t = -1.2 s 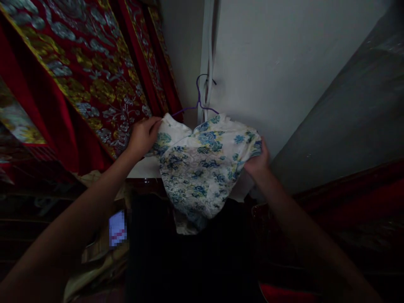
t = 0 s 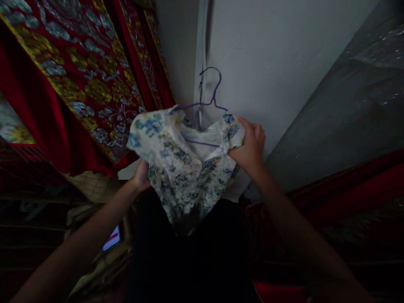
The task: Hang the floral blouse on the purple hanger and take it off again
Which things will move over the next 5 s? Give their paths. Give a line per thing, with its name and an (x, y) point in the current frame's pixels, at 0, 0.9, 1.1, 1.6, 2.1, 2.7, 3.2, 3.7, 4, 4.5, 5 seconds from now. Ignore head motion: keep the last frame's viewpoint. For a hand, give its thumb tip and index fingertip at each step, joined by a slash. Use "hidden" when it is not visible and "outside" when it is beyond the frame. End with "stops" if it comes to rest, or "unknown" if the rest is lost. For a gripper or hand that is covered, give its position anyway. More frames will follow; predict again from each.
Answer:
white floral blouse: (188, 168) (192, 177) (190, 168) (190, 172) (200, 166) (202, 165) (200, 163) (189, 163) (204, 170) (197, 195) (201, 201)
purple wire hanger: (207, 120) (206, 130) stops
right hand: (223, 142)/(236, 119) (236, 174)/(241, 164) (200, 188)/(196, 199) (198, 192)/(197, 203) (201, 176)/(199, 186) (209, 132)/(207, 143) (205, 143)/(201, 153) (201, 168)/(200, 176) (200, 183)/(197, 192) (210, 179)/(203, 189) (197, 173)/(195, 174)

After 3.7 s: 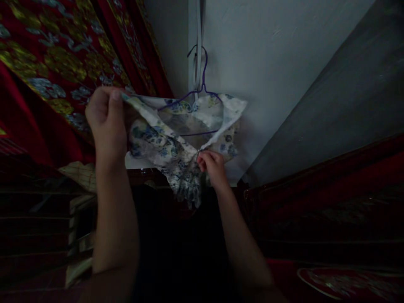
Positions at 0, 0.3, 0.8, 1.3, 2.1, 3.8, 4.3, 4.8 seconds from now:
white floral blouse: (184, 150) (201, 158) (194, 182) (198, 189) (198, 178) (209, 154) (198, 156) (213, 138)
purple wire hanger: (201, 111) (201, 111) (201, 111) (201, 111) (201, 111) (200, 103) (197, 107) (233, 75)
left hand: (116, 91)/(127, 100) (152, 153)/(155, 156) (177, 165)/(182, 170) (185, 174)/(193, 174) (155, 164)/(157, 168) (153, 106)/(158, 106) (149, 115)/(153, 113) (154, 93)/(154, 71)
right hand: (198, 155)/(197, 164) (197, 170)/(194, 179) (207, 166)/(200, 177) (193, 161)/(191, 161) (217, 138)/(219, 146) unknown

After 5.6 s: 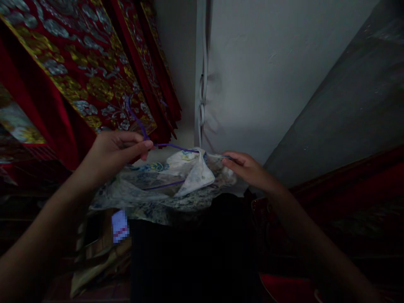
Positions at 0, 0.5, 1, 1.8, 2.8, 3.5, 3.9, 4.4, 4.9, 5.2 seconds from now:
white floral blouse: (174, 185) (197, 160) (205, 163) (199, 160) (203, 161) (214, 153) (214, 167) (187, 178) (212, 212) (208, 220)
purple wire hanger: (161, 162) (187, 105) (202, 120) (201, 119) (201, 119) (201, 119) (205, 124) (202, 120) stops
left hand: (154, 143)/(146, 156) (176, 155)/(180, 140) (202, 180)/(201, 182) (206, 189)/(207, 185) (205, 128)/(192, 123) (198, 145)/(191, 128) (195, 124)/(191, 108) (158, 163)/(160, 153) (215, 205)/(223, 198) (192, 182)/(206, 189)
right hand: (221, 161)/(217, 162) (252, 94)/(243, 107) (264, 127)/(259, 129) (205, 192)/(203, 192) (211, 127)/(209, 122) (283, 100)/(278, 108) (259, 169)/(260, 169) (218, 181)/(219, 173) (213, 175)/(197, 190) (190, 207)/(193, 206)

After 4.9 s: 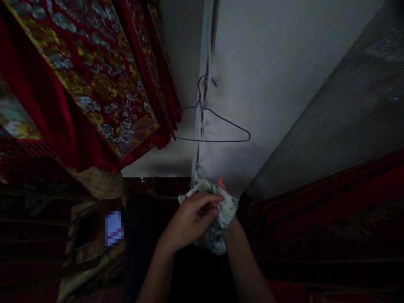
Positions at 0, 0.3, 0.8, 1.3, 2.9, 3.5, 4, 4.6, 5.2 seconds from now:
white floral blouse: (213, 215) (209, 222) (199, 175) (196, 176) (200, 161) (190, 213) (189, 167) (198, 166) (192, 163)
purple wire hanger: (202, 123) (202, 123) (202, 123) (202, 123) (203, 115) (176, 161) (218, 126) (209, 124) (216, 123)
left hand: (217, 208)/(224, 201) (194, 184)/(206, 191) (163, 171)/(160, 173) (169, 143)/(171, 143) (173, 112)/(171, 118) (185, 116)/(193, 135) (171, 138)/(183, 147) (176, 169)/(176, 167) (186, 185)/(186, 179)
right hand: (215, 178)/(198, 192) (191, 209)/(193, 208) (221, 140)/(211, 133) (220, 145)/(219, 148) (281, 112)/(243, 123) (200, 167)/(202, 136) (225, 152)/(243, 128) (235, 148)/(244, 117) (206, 178)/(203, 189)

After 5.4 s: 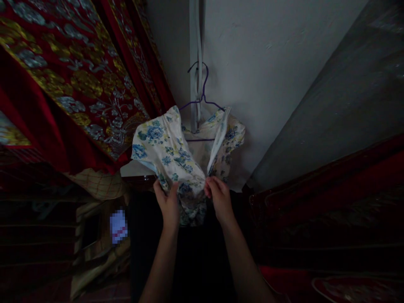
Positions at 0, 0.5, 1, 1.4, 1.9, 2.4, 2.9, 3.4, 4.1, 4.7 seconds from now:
white floral blouse: (189, 160) (203, 155) (201, 156) (201, 154) (202, 158) (194, 157) (203, 186) (205, 200) (204, 171) (192, 183)
left hand: (176, 182)/(164, 175) (205, 185)/(208, 183) (203, 186)/(206, 188) (211, 175)/(212, 172) (195, 110)/(193, 116) (142, 149)/(144, 153) (189, 173)/(193, 177) (194, 174)/(202, 175) (190, 176)/(189, 177) (165, 182)/(160, 188)
right hand: (205, 176)/(206, 189) (204, 178)/(206, 191) (206, 143)/(205, 155) (210, 111)/(207, 124) (202, 129)/(201, 140) (191, 168)/(189, 178) (210, 176)/(208, 184) (205, 182)/(194, 165) (211, 129)/(210, 126) (214, 138)/(217, 140)

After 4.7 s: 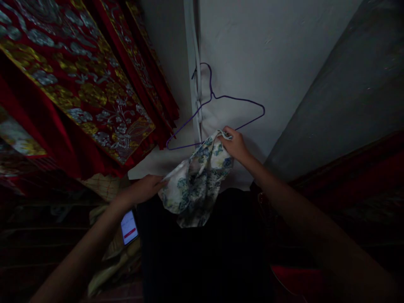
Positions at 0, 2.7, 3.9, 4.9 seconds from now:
white floral blouse: (197, 183) (227, 151) (194, 150) (203, 157)
purple wire hanger: (213, 118) (222, 96) (191, 87) (198, 119)
left hand: (170, 184)/(166, 189) (177, 102)/(190, 108) (189, 160)/(192, 142) (209, 187)/(213, 187)
right hand: (217, 138)/(220, 140) (290, 130)/(280, 139) (253, 82)/(239, 94) (207, 189)/(210, 185)

